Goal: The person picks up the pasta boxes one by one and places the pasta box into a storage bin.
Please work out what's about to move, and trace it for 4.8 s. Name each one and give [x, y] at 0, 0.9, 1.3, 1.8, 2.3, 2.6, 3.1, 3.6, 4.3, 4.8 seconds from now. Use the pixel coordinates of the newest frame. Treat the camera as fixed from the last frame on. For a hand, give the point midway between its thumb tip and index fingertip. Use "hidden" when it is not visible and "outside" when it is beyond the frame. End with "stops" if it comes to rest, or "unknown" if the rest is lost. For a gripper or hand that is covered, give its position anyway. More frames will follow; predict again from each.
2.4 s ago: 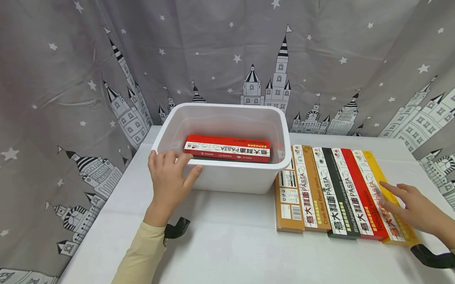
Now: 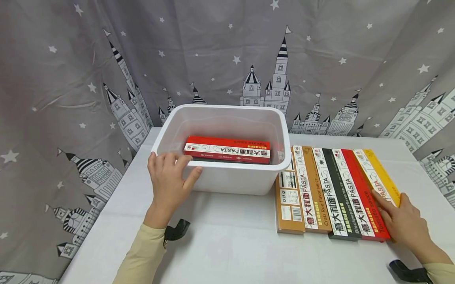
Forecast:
yellow pasta box: [384, 189] [386, 189] [386, 189] [387, 189] [389, 189] [391, 175] [374, 152] [346, 133] [302, 120] [265, 120]
right hand: [368, 199] [376, 201] [376, 199] [377, 199] [382, 201] [388, 190] [373, 166] [348, 147] [309, 135] [275, 133]

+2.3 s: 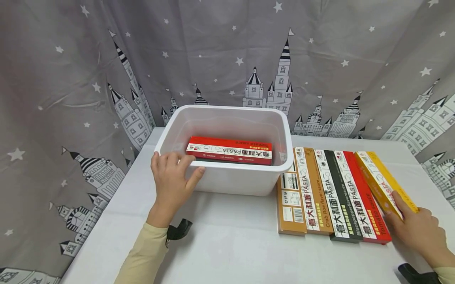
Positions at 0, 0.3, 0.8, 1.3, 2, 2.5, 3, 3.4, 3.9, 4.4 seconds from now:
yellow pasta box: [391, 191] [394, 177] [376, 154] [348, 135] [304, 121] [267, 122] [242, 130] [235, 134] [227, 135] [225, 134]
right hand: [384, 203] [390, 192] [375, 168] [351, 148] [311, 137] [277, 134] [250, 135] [237, 139] [227, 139] [225, 139]

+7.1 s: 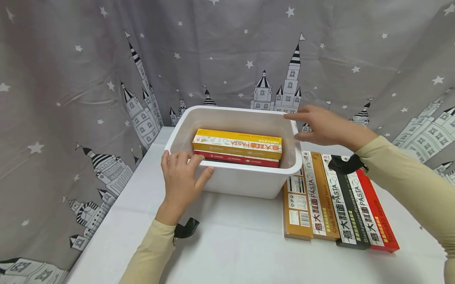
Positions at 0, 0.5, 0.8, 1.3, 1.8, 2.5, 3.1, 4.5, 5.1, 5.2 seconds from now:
red pasta box: [368, 201] [368, 201] [368, 201] [368, 201] [369, 199] [371, 198] [375, 198] [391, 175] [343, 128] [329, 122]
right hand: [280, 129] [330, 157] [350, 180] [359, 202] [355, 204] [358, 204] [369, 209] [385, 189] [344, 144] [333, 140]

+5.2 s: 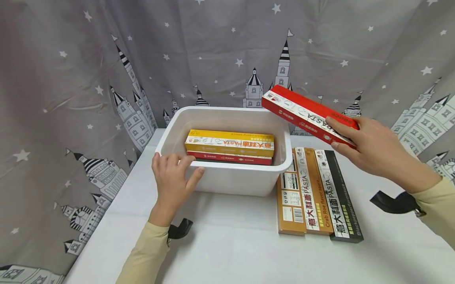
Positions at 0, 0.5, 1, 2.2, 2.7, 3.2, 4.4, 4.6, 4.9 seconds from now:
red pasta box: [315, 118] [258, 117] [235, 122] [225, 130] [228, 131] stops
right hand: [321, 135] [266, 127] [237, 128] [226, 135] [230, 134] [232, 134] [252, 124] [269, 125] [295, 135]

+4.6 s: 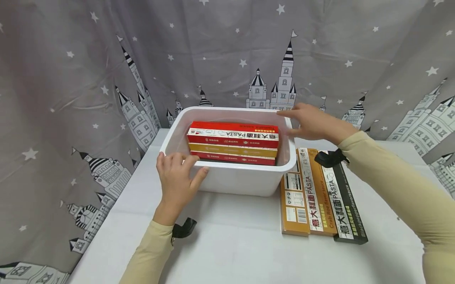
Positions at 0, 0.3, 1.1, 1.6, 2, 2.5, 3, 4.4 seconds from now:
black pasta box: [341, 194] [341, 194] [341, 194] [341, 194] [341, 194] [346, 192] [351, 190] [360, 187]
right hand: [273, 125] [298, 136] [331, 176] [326, 187] [321, 192] [321, 193] [334, 190] [336, 191]

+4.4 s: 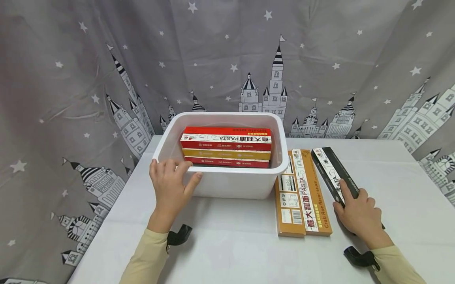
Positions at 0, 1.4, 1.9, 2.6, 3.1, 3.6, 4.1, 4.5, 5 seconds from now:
black pasta box: [343, 186] [342, 186] [342, 186] [342, 186] [342, 186] [342, 186] [343, 185] [347, 173] [344, 146]
right hand: [330, 190] [329, 190] [330, 190] [329, 190] [330, 190] [330, 190] [330, 188] [336, 176] [336, 149]

